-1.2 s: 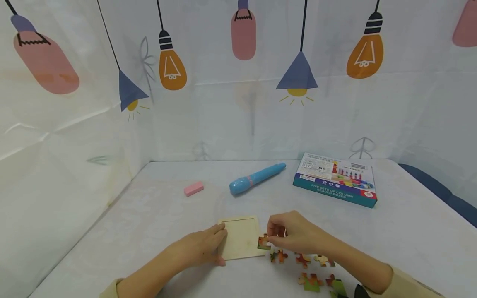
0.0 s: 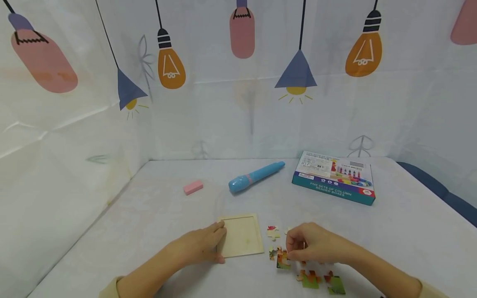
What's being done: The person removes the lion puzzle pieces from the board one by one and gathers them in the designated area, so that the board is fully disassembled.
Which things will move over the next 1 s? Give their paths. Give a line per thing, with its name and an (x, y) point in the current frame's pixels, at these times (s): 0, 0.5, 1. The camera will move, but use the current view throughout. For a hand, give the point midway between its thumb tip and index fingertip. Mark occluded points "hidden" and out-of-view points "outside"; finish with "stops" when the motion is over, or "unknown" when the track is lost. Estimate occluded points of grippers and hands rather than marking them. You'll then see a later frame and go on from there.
green and orange puzzle piece: (284, 260) (282, 272) (281, 278)
right hand: (291, 259) (288, 268) (286, 272)

